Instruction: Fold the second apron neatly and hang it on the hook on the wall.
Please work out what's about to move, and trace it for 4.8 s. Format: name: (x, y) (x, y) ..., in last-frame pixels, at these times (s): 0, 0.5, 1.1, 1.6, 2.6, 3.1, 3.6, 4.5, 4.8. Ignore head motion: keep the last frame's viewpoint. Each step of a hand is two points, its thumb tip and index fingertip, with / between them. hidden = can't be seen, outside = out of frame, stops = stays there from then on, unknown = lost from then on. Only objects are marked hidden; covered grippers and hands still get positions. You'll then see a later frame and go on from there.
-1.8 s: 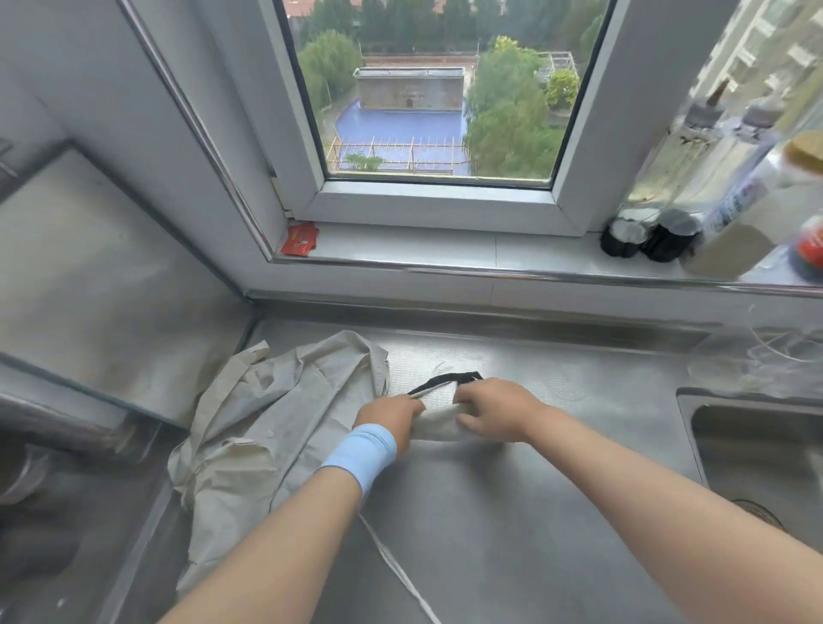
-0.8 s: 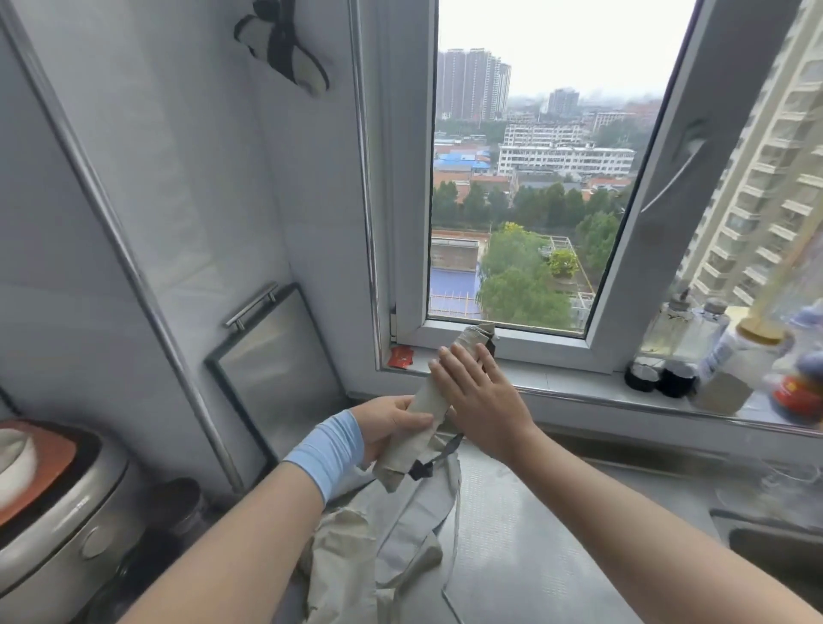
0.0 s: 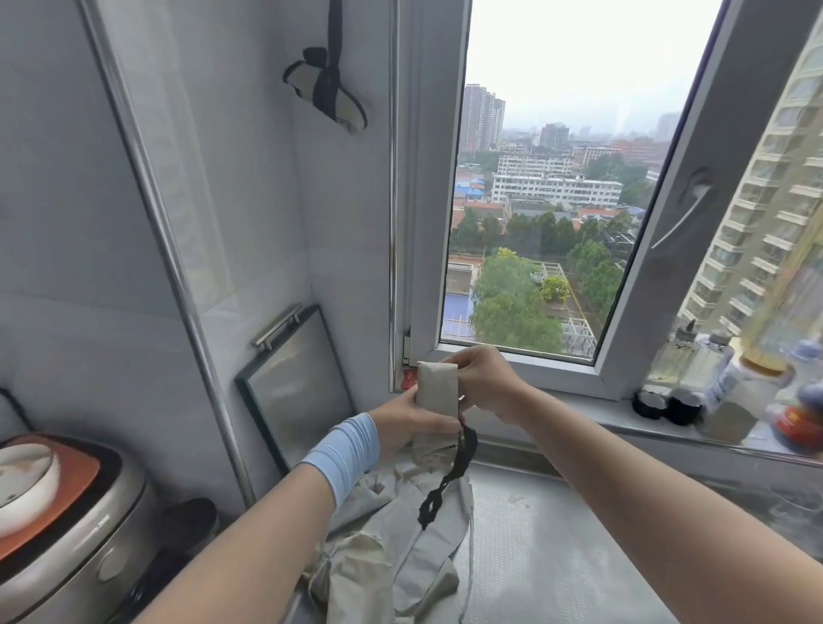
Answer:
beige apron with black strap: (437, 399) (450, 377) (441, 348) (405, 331) (408, 374) (389, 349) (474, 447) (512, 566) (518, 568)
left hand: (460, 436)/(461, 408) (470, 405)/(463, 386) (458, 373)/(450, 365) (423, 338)/(411, 342) (394, 394)/(410, 376) (390, 369)/(373, 347) (481, 460)/(473, 462) (515, 551)/(512, 545) (510, 545)/(504, 540)
right hand: (436, 386)/(434, 383) (460, 371)/(444, 338) (435, 325)/(438, 329) (429, 353)/(428, 343) (457, 314)/(445, 314) (422, 360)/(431, 374) (481, 435)/(479, 432) (520, 544)/(508, 541) (523, 540)/(528, 548)

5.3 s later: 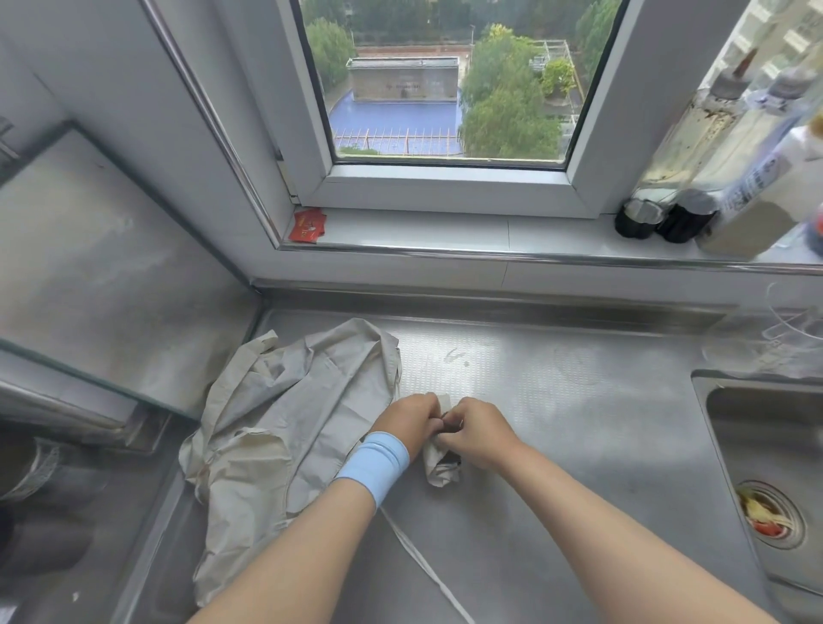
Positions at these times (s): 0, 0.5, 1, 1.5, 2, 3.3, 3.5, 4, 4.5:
beige apron with black strap: (441, 450) (451, 452) (455, 454) (455, 464) (451, 456) (317, 252) (267, 224) outside hidden
left hand: (437, 416)/(432, 410) (438, 438)/(442, 428) (448, 434)/(447, 436) (447, 439)/(451, 444) (446, 473)/(441, 449) (295, 233)/(304, 232) (224, 199)/(251, 194) outside unknown
right hand: (442, 438)/(455, 445) (451, 431)/(442, 439) (446, 448)/(453, 444) (456, 446)/(464, 459) (464, 428)/(464, 430) (300, 162)/(295, 171) (228, 118)/(229, 135) outside unknown

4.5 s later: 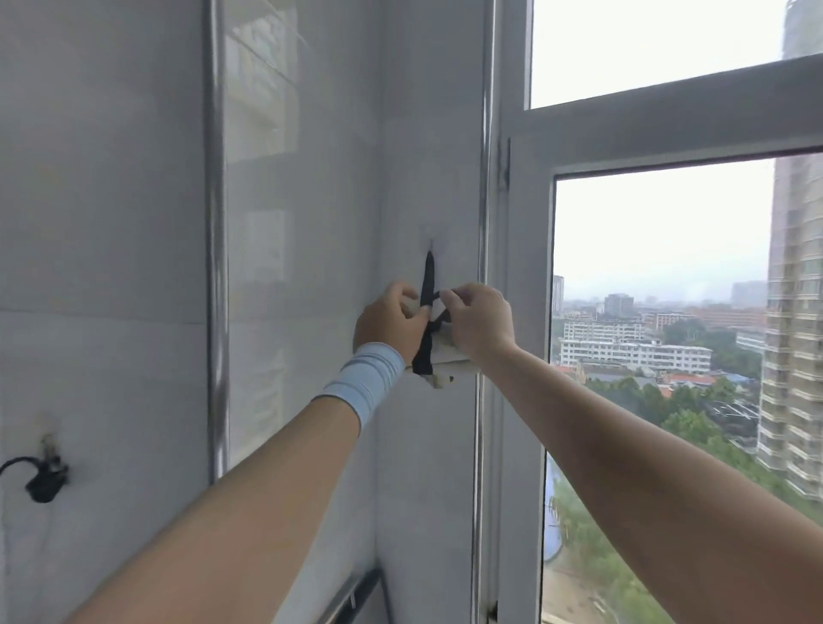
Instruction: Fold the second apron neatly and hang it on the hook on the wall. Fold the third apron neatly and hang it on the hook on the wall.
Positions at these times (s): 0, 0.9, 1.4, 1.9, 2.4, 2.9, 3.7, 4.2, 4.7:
beige apron with black strap: (433, 344) (427, 301) (423, 326) (423, 331) (429, 327) (442, 321) (433, 323) (433, 323) hidden
left hand: (426, 306)/(418, 306) (424, 278)/(428, 269) (412, 298)/(416, 307) (408, 306)/(413, 300) (412, 306)/(419, 307) (435, 297)/(450, 287) (414, 355)/(417, 351) outside outside
right hand: (447, 289)/(443, 301) (435, 268)/(436, 283) (441, 317)/(433, 332) (448, 313)/(438, 320) (452, 304)/(451, 318) (464, 306)/(458, 308) (489, 352)/(477, 354) outside outside

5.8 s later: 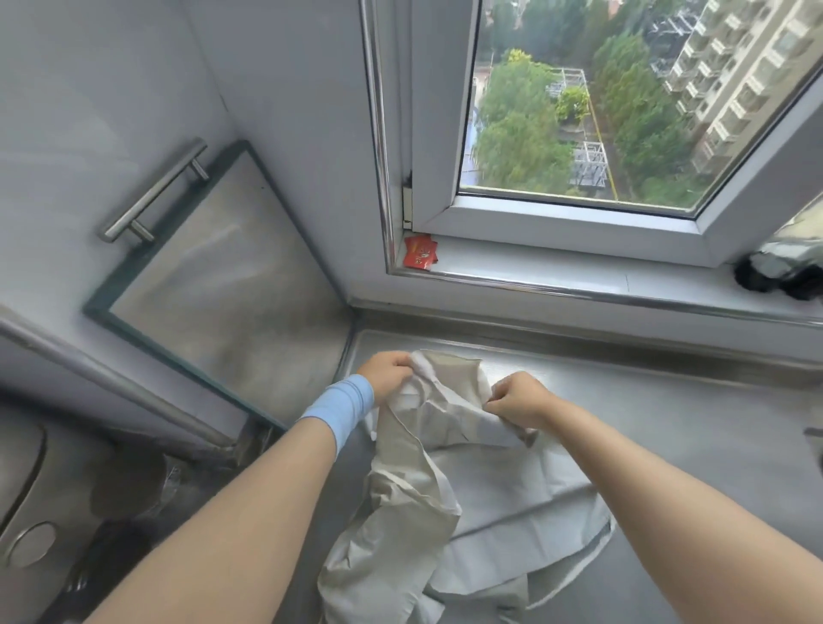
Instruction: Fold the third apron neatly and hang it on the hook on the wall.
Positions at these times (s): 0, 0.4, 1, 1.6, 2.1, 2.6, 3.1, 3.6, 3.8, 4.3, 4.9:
pale grey apron with white ties: (450, 495) (519, 532) (577, 587) outside outside outside (504, 578) outside outside outside hidden
left hand: (405, 375)/(424, 376) (422, 378)/(438, 358) (426, 603)/(442, 556) (338, 588)/(345, 565) outside (475, 563)/(462, 513) (446, 495)/(418, 439) (515, 519)/(512, 495) (554, 594)/(534, 545) outside/(588, 618) outside
right hand: (494, 412)/(497, 416) (531, 374)/(515, 349) (501, 610)/(487, 571) (584, 567)/(552, 555) outside (551, 550)/(565, 565) (490, 480)/(485, 431) (625, 487)/(669, 448) (658, 581)/(706, 567) outside outside

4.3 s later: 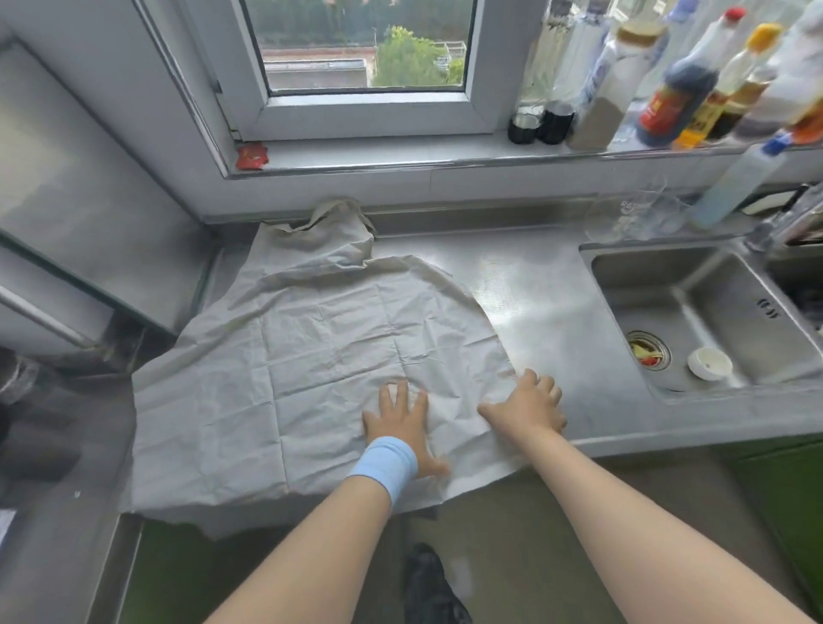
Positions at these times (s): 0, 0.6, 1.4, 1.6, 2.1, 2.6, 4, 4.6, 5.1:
pale grey apron with white ties: (334, 373) (313, 380) (270, 394) (298, 385) (349, 396) (348, 391) (299, 415) (294, 350) (330, 341)
left hand: (447, 467)/(422, 392) (387, 339)/(399, 372) (386, 385)/(390, 365) (440, 416)/(448, 383) (432, 519)/(449, 520) (429, 508)/(417, 523) (315, 535)/(317, 527) (332, 339)/(333, 327) (300, 253)/(297, 242)
right hand: (483, 409)/(525, 380) (418, 383)/(428, 378) (385, 370)/(375, 381) (453, 419)/(453, 413) (565, 449)/(542, 458) (511, 501)/(495, 488) (380, 453)/(363, 419) (394, 304)/(378, 307) (363, 231)/(370, 225)

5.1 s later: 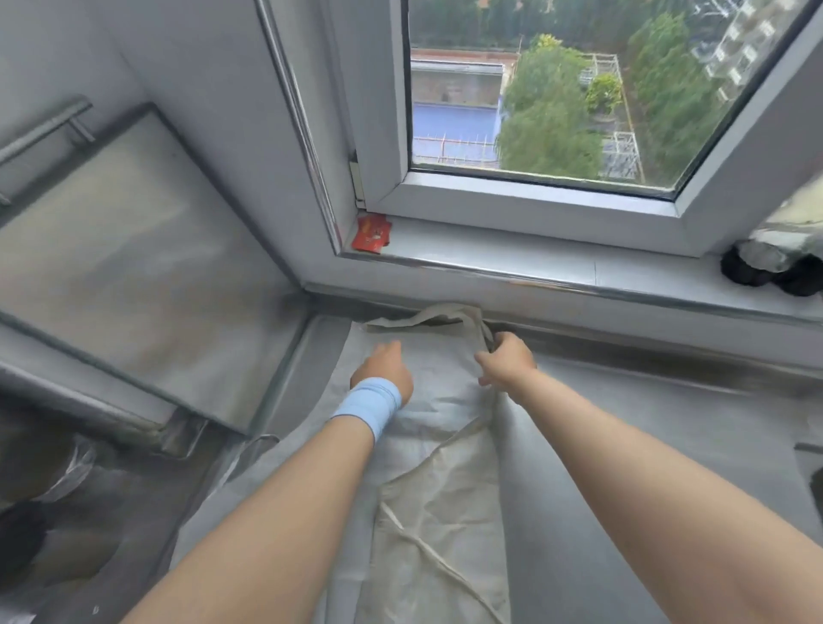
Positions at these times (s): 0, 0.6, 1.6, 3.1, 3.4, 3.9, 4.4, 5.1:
pale grey apron with white ties: (405, 495) (414, 460) (436, 407) (392, 475) (417, 452) (420, 473) (399, 470) (380, 474)
left hand: (397, 367)/(397, 344) (364, 306)/(370, 311) (440, 438)/(435, 369) (279, 543)/(282, 502) (458, 557)/(471, 524) (527, 551)/(563, 498) (302, 517)/(322, 494) (234, 513)/(243, 516)
right hand: (480, 355)/(490, 341) (512, 310)/(514, 330) (479, 420)/(482, 379) (436, 565)/(434, 529) (563, 546)/(576, 523) (531, 537)/(532, 548) (376, 517)/(373, 521) (264, 528)/(271, 538)

